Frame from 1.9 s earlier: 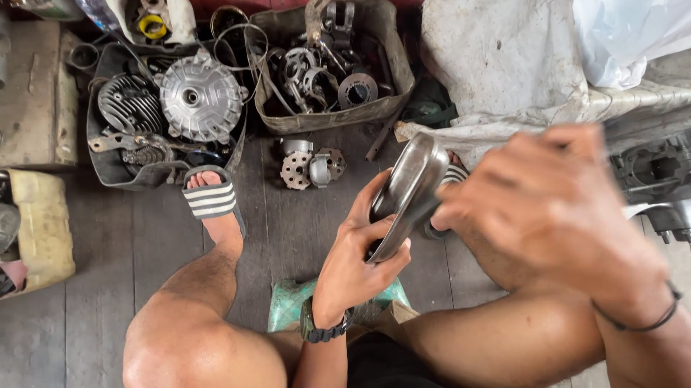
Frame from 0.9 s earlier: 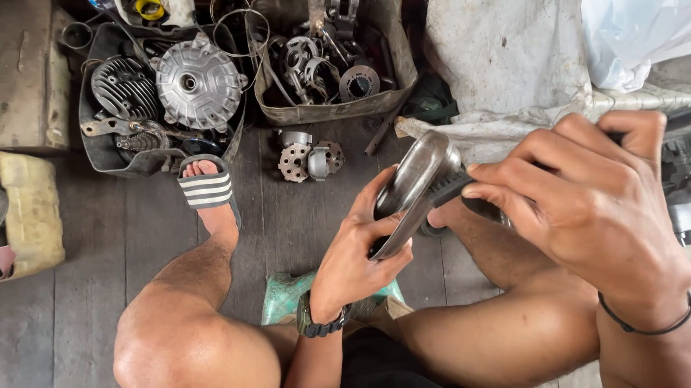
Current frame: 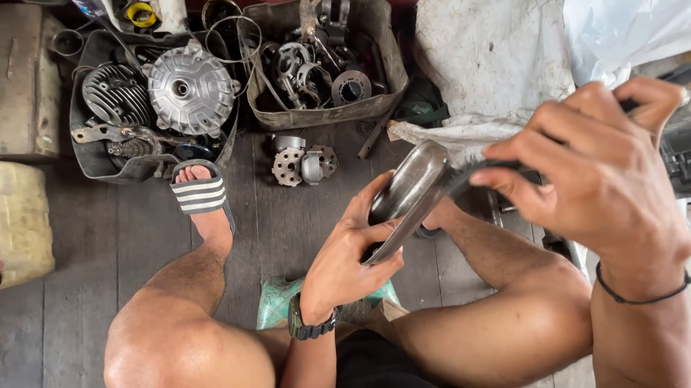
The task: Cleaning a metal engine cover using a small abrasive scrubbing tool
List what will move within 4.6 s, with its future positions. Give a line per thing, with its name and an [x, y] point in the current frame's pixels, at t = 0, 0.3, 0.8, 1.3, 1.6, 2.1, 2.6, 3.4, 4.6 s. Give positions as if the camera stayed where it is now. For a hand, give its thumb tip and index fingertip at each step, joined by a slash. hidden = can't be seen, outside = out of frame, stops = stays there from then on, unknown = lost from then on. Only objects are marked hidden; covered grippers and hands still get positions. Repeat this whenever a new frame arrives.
shiny metal engine cover: [408, 199] [409, 201] [411, 201] [407, 202] [406, 207] [400, 204] [397, 200] [394, 199] [378, 183]
small black wire brush: [531, 172] [526, 168] [506, 184] [495, 198] [486, 206] [523, 161] [488, 186] [454, 199] [456, 183]
left hand: [392, 254]/[394, 261] [394, 257]/[398, 263] [392, 253]/[417, 239] [394, 251]/[374, 265] [406, 252]/[378, 264] [408, 256]/[407, 240] [388, 250]/[400, 251] [365, 213]/[406, 214] [329, 197]/[389, 189]
right hand: [462, 182]/[498, 153] [456, 190]/[499, 153] [439, 210]/[491, 166] [427, 217]/[490, 188] [421, 226]/[478, 189] [456, 184]/[520, 156] [429, 203]/[472, 174] [401, 225]/[440, 195] [428, 190]/[436, 166]

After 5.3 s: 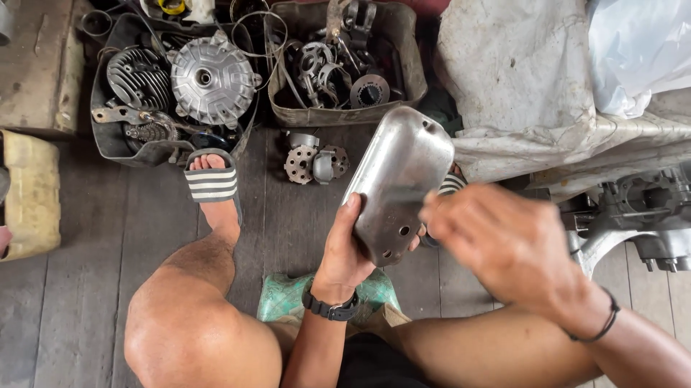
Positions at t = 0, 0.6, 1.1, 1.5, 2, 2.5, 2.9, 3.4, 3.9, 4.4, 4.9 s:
shiny metal engine cover: [398, 182] [402, 185] [407, 185] [407, 184] [403, 184] [393, 183] [380, 175] [390, 178] [396, 183] [401, 184] [407, 187]
small black wire brush: [459, 219] [442, 227] [461, 206] [437, 240] [451, 220] [452, 215] [456, 227] [459, 220] [445, 231] [470, 218] [488, 208]
left hand: [356, 194]/[408, 192] [363, 200]/[405, 215] [361, 206]/[377, 238] [359, 202]/[395, 218] [354, 197]/[404, 194] [335, 191]/[398, 186] [323, 188]/[384, 173] [335, 194]/[401, 177] [339, 197]/[405, 192] [349, 201]/[410, 190] [359, 203]/[409, 189]
right hand: [425, 206]/[429, 216] [410, 231]/[434, 234] [430, 211]/[446, 212] [412, 241]/[417, 230] [416, 228]/[442, 231] [423, 220]/[441, 217] [434, 234]/[448, 231] [432, 220]/[447, 220] [421, 232]/[428, 222] [430, 218]/[454, 216] [432, 210]/[448, 198]

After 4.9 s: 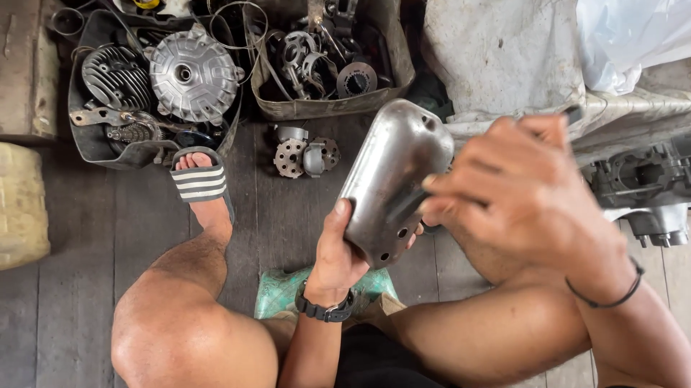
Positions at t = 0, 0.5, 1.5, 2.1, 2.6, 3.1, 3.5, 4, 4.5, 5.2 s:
shiny metal engine cover: [394, 180] [401, 184] [401, 186] [396, 185] [397, 183] [396, 183] [397, 183] [391, 182] [362, 170] [363, 169]
small black wire brush: [474, 198] [478, 196] [467, 204] [459, 199] [477, 195] [487, 186] [469, 206] [487, 191] [436, 210] [423, 220]
left hand: [345, 199]/[397, 182] [361, 200]/[408, 194] [361, 199]/[405, 199] [352, 198]/[398, 196] [355, 194]/[396, 189] [352, 194]/[396, 190] [352, 193]/[398, 191] [341, 193]/[389, 186] [311, 189]/[370, 170] [311, 187]/[361, 162]
right hand: [418, 203]/[433, 191] [430, 202]/[449, 190] [422, 218]/[443, 200] [425, 208]/[430, 196] [427, 201]/[445, 185] [436, 196]/[474, 187] [423, 218]/[442, 202] [434, 198]/[469, 187] [417, 217]/[431, 205] [397, 226]/[405, 211]

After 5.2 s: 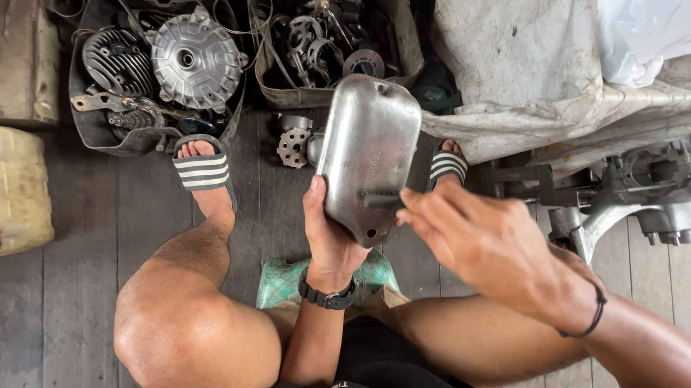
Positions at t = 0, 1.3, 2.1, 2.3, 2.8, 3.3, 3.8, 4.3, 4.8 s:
shiny metal engine cover: [368, 158] [392, 167] [395, 170] [391, 169] [397, 169] [400, 170] stops
small black wire brush: [431, 213] [448, 199] [462, 190] [445, 202] [431, 221] [456, 199] [461, 199] [434, 225] [438, 217]
left hand: [315, 178]/[367, 151] [336, 183]/[394, 165] [343, 187]/[399, 173] [337, 186]/[395, 171] [337, 186]/[399, 184] [344, 185]/[404, 172] [348, 190]/[400, 172] [353, 194]/[360, 233] [363, 196]/[371, 237]
right hand: [404, 219]/[412, 204] [420, 209]/[427, 187] [433, 195]/[442, 175] [415, 211]/[419, 191] [405, 224]/[412, 206] [429, 208]/[438, 191] [434, 208]/[441, 184] [407, 237]/[417, 213] [416, 226]/[415, 202]

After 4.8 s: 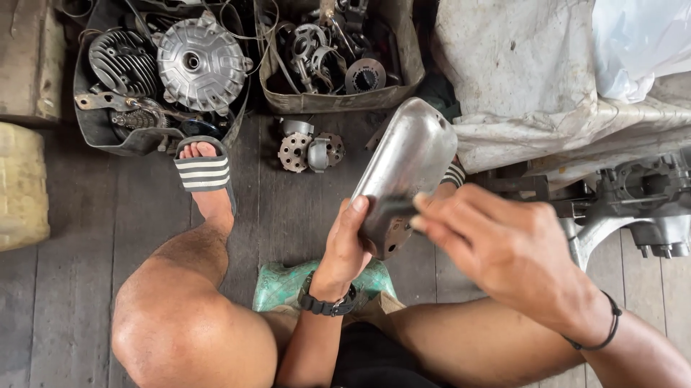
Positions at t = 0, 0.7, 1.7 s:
shiny metal engine cover: [405, 175] [401, 171] [417, 181]
small black wire brush: [441, 220] [435, 216] [499, 170]
left hand: [365, 198]/[372, 239] [358, 198]/[379, 218] [386, 196]/[419, 224]
right hand: [418, 228]/[418, 204] [410, 227]/[412, 201] [451, 183]/[444, 178]

